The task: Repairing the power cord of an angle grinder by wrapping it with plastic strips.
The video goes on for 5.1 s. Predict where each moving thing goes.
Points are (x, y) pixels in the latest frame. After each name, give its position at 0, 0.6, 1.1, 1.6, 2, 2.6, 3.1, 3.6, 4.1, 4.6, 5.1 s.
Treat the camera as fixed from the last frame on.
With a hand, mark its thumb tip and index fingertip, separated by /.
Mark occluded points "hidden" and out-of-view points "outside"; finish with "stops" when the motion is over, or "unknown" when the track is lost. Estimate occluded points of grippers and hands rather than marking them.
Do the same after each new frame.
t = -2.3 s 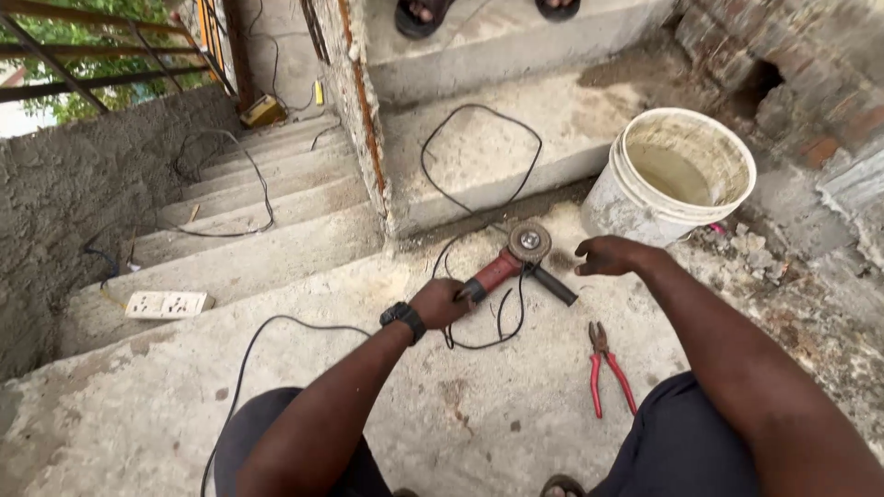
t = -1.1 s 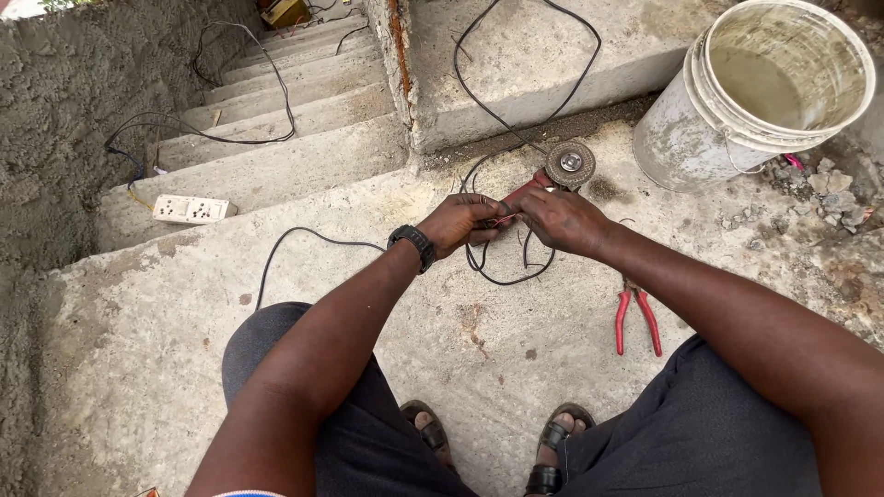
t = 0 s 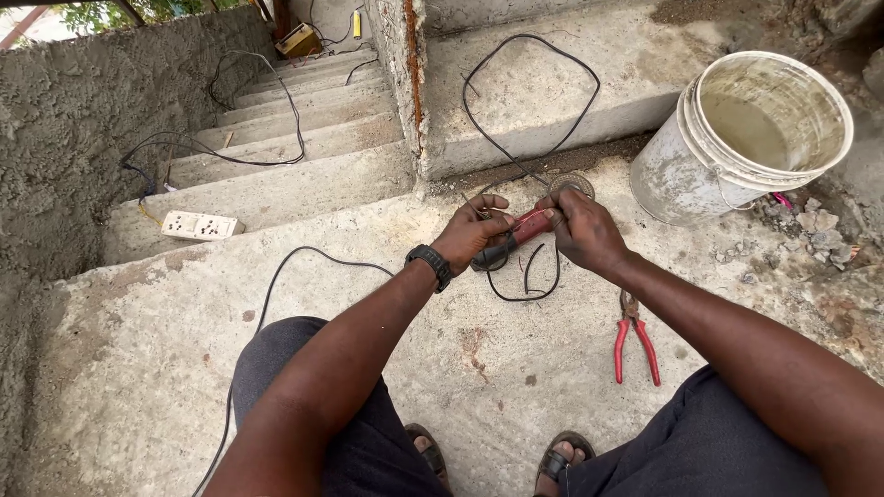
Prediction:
black power cord: (514, 228) (504, 224) (513, 221) (512, 230) (529, 229) (529, 250) (523, 275) (533, 260) (536, 259) (539, 247) (528, 251)
left hand: (508, 220)/(505, 206) (498, 207)/(495, 203) (504, 214)/(504, 205) (511, 212)/(511, 211) (524, 231)/(528, 228) (528, 258)/(528, 255) (530, 285)/(538, 280) (544, 257)/(546, 266) (531, 261)/(530, 261) (539, 259)/(539, 248) (535, 260)/(534, 250)
right hand: (548, 212)/(548, 207) (551, 219)/(549, 211) (553, 214)/(557, 212) (539, 244)/(539, 237) (546, 227)/(541, 213) (535, 255)/(528, 244) (536, 284)/(529, 271) (546, 261)/(541, 248) (548, 263)/(540, 255) (548, 254)/(543, 254) (527, 259)/(523, 254)

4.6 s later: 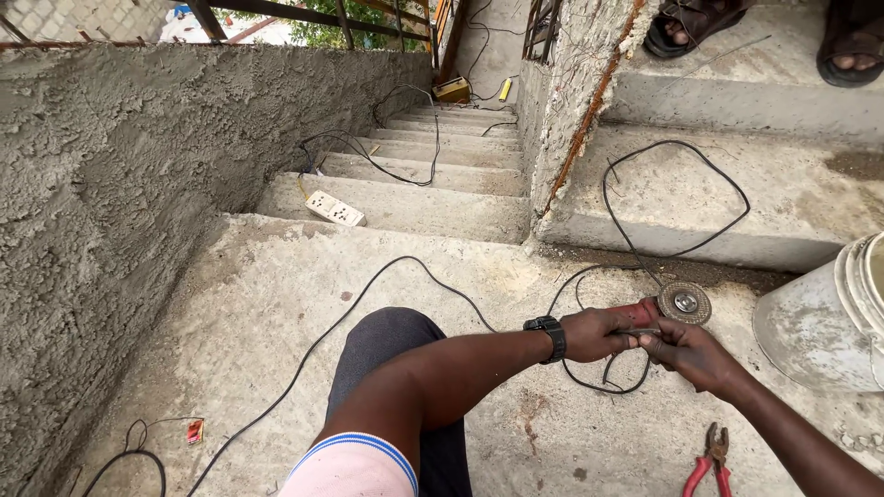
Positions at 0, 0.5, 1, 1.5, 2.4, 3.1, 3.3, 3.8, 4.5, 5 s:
black power cord: (638, 333) (627, 332) (631, 314) (628, 315) (636, 320) (628, 324) (625, 325) (630, 326) (626, 326) (615, 326)
left hand: (637, 344)/(637, 334) (633, 344)/(633, 334) (628, 325)/(626, 326) (626, 320)/(617, 326) (633, 327)/(634, 333) (631, 330)/(621, 338) (629, 332)/(618, 339) (629, 336)/(621, 336) stops
right hand: (646, 343)/(638, 342) (625, 340)/(621, 333) (641, 331)/(638, 321) (643, 326)/(638, 323) (647, 324)/(642, 318) (642, 362)/(644, 323) (644, 362)/(643, 329) (648, 370)/(647, 341) (653, 388)/(650, 359) (667, 365)/(667, 316)

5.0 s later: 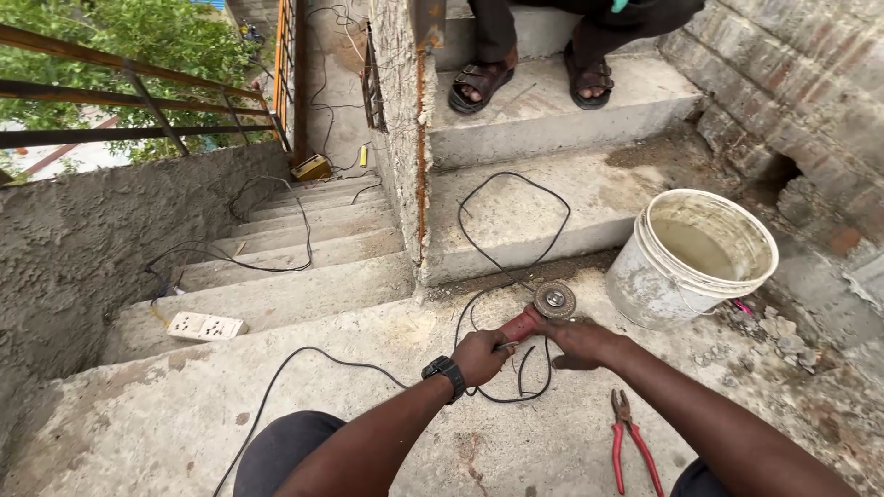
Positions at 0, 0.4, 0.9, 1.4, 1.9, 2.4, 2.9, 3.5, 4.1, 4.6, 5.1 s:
right hand: (554, 363)/(539, 321) (666, 214)/(725, 171) (759, 200)/(719, 158) (677, 222)/(665, 227) (668, 220)/(693, 203) (634, 339)/(633, 301) (631, 324)/(634, 291) (633, 269)/(607, 248) (617, 324)/(620, 291) (616, 330)/(617, 297) (613, 331)/(614, 298)

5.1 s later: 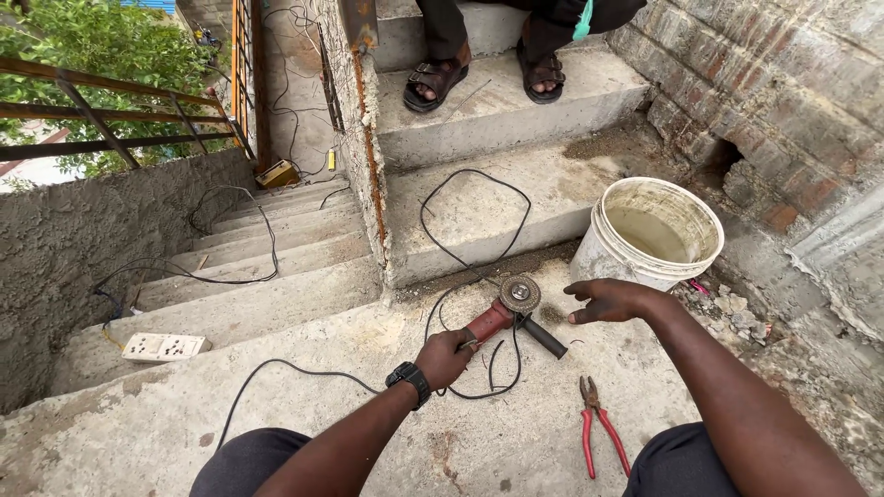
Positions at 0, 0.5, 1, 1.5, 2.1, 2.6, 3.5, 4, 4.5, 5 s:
black power cord: (468, 345) (466, 345) (474, 360) (429, 391) stops
green plastic bag: (584, 19) (584, 19) (516, 44) (454, 156) (472, 322) (499, 352) (483, 356) (503, 369) (481, 361) (496, 341)
left hand: (474, 347)/(473, 345) (471, 345)/(471, 342) (482, 359)/(477, 360) (441, 266)/(469, 282) (484, 307)/(490, 284) (482, 291)/(504, 311) (461, 280)/(468, 293) (491, 326)/(500, 330) (484, 309)/(487, 305) (469, 291)/(482, 299)
right hand: (569, 321)/(570, 289) (566, 252)/(600, 195) (521, 94)/(553, 83) (522, 210)/(506, 207) (524, 287)/(519, 269) (508, 333)/(502, 325) (492, 346)/(512, 360) (517, 300)/(513, 309) (491, 323)/(489, 331) (520, 307)/(515, 325)

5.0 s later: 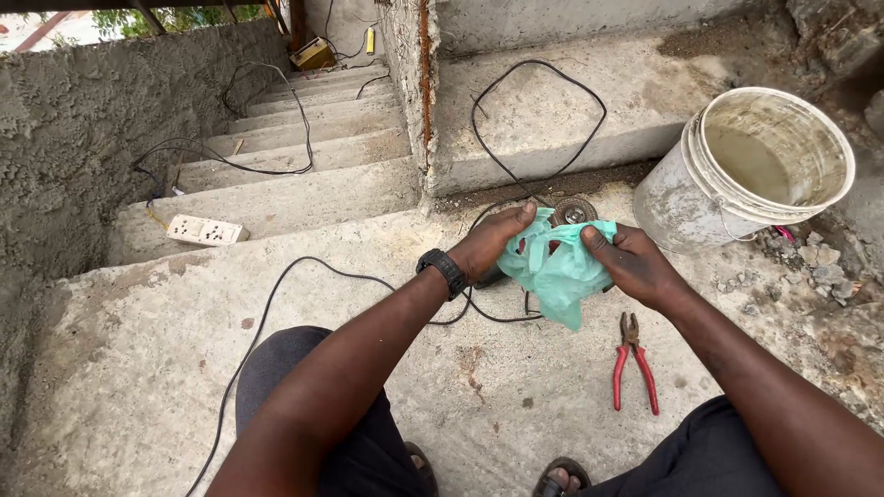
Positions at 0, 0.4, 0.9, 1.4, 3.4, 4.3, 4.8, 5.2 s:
green plastic bag: (557, 266) (551, 300) (545, 291) (589, 274) outside hidden hidden hidden
wide green plastic strip: hidden hidden hidden hidden (632, 236) (524, 219) (580, 275) (608, 275)
left hand: (530, 207)/(541, 217) (554, 230)/(552, 230) (507, 225)/(510, 207) (438, 188)/(437, 203) (535, 216)/(535, 189) (503, 149)/(491, 137) (527, 180)/(527, 178) (546, 199)/(549, 206)
right hand: (587, 231)/(576, 250) (568, 247)/(558, 248) (555, 296)/(553, 290) (667, 215)/(665, 227) (874, 308)/outside (540, 269)/(547, 236) (539, 244)/(534, 237) (559, 229)/(554, 229)

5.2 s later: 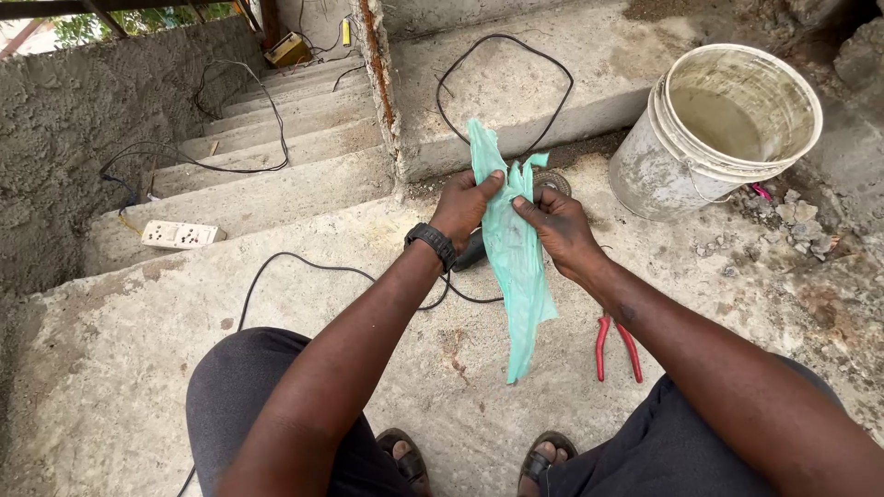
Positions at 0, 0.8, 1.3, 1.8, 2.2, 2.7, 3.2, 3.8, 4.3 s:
black power cord: (447, 287) (447, 287) (447, 287) (447, 287) (447, 287) (447, 287) (397, 291) (428, 353) (495, 254)
wide green plastic strip: (514, 248) (511, 214) (655, 178) (555, 380) stops
narrow green plastic strip: hidden hidden (384, 196) (444, 284) (529, 258) (573, 185) (581, 189) (781, 59) (576, 245)
left hand: (501, 175)/(507, 182) (445, 156)/(448, 161) (346, 181)/(347, 188) (455, 239)/(444, 240) (531, 271)/(520, 270) (360, 252)/(360, 247) (380, 314)/(374, 304) (423, 363)/(436, 347) (492, 254)/(505, 234)
right hand: (516, 206)/(513, 205) (559, 164)/(550, 167) (747, 112)/(733, 126) (528, 373)/(519, 338) (528, 245)/(525, 257) (586, 142)/(574, 141) (560, 146)/(555, 140) outside (556, 273)/(558, 256)

